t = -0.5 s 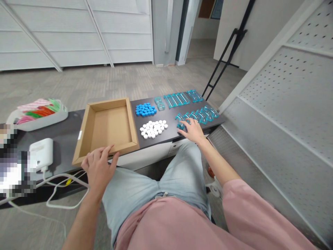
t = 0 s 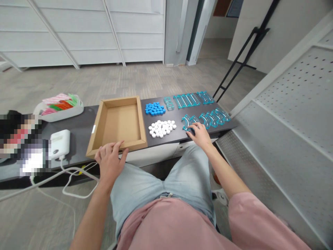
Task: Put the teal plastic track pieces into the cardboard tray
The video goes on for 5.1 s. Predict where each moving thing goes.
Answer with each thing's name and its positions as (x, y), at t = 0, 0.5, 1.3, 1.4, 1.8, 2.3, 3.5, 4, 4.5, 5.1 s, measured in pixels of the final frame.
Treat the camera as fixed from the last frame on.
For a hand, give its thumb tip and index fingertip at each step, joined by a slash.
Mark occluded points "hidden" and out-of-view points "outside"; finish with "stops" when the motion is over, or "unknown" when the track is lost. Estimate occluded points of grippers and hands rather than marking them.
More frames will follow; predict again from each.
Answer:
pair of curved teal track pieces: (190, 122) (187, 117) (125, 110) stops
pair of curved teal track pieces: (208, 119) (208, 119) (208, 119) (208, 119) (208, 119) (208, 119) (197, 118) (197, 114) (113, 120) (114, 120)
left hand: (125, 150)/(124, 141) (126, 149)/(127, 141) (130, 149)/(131, 141) (130, 149)/(131, 141) (128, 147)/(130, 141) (127, 150)/(127, 141) (128, 149)/(124, 143) (129, 149)/(127, 142) stops
right hand: (187, 132)/(184, 128) (186, 125)/(185, 123) (129, 118)/(130, 115) (130, 117)/(131, 114) (139, 109)/(139, 106) (209, 123)/(209, 119) (197, 123)/(194, 117) (196, 119)/(198, 112) (119, 123)/(116, 118) (140, 112)/(139, 102)

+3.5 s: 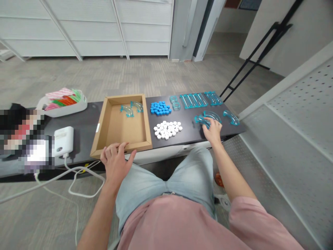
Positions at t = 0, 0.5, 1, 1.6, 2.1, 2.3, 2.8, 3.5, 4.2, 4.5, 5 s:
pair of curved teal track pieces: (204, 121) (205, 117) (118, 119) stops
curved teal track piece: (214, 116) (214, 116) (214, 116) (214, 116) (209, 119) (196, 119) (114, 109) (121, 109) hidden hidden hidden
curved teal track piece: (231, 117) (231, 117) (231, 117) (231, 117) (231, 117) (231, 117) (231, 117) (229, 113) (162, 115) (129, 104) hidden
right hand: (204, 125)/(201, 118) (204, 122)/(206, 114) (124, 122)/(121, 116) (146, 111)/(145, 100) (209, 122)/(206, 119) (197, 120)/(193, 118) (124, 108)/(121, 105) (224, 115)/(227, 109) (166, 118)/(165, 117) (133, 105)/(133, 101) (171, 103)/(173, 99)

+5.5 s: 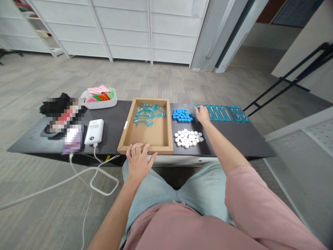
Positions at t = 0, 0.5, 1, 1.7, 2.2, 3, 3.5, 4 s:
pair of short teal track pieces: (198, 108) (148, 106) (146, 109) hidden hidden hidden hidden hidden
bunch of straight teal track pieces: (215, 112) (215, 112) (215, 112) (213, 114) (216, 108) (156, 139) (141, 139) (134, 136)
straight teal track piece: (222, 112) (222, 112) (222, 112) (222, 113) (222, 106) (171, 138) (173, 127) (157, 112)
left hand: (153, 152)/(153, 145) (154, 152)/(154, 145) (154, 152)/(152, 145) (153, 153)/(150, 144) (155, 147)/(152, 134) (158, 139)/(153, 137) (149, 137)/(146, 136) (144, 136)/(138, 137)
right hand: (195, 107)/(194, 108) (148, 108)/(147, 106) (192, 110)/(193, 106) (206, 121)/(214, 118) (220, 113)/(219, 113) (165, 145)/(162, 143) (164, 130)/(166, 123) (148, 115)/(153, 110)

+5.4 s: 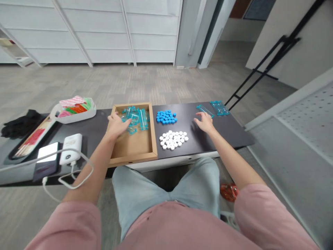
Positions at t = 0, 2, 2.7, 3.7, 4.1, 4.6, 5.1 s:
bunch of wide teal track pieces: (220, 108) (217, 106) (145, 143) (146, 122) stops
right hand: (194, 119)/(194, 114) (216, 112)/(218, 108) (152, 147)/(148, 140) (156, 126)/(155, 122) (186, 135)/(185, 133) (186, 145)/(186, 133) (159, 145)/(156, 136)

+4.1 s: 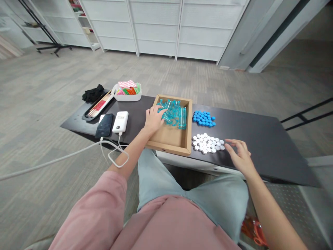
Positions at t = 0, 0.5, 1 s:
left hand: (162, 119)/(167, 111) (170, 138)/(171, 131) (170, 150)/(169, 146)
right hand: (225, 144)/(222, 142) (220, 155)/(222, 142) (189, 144)/(188, 134)

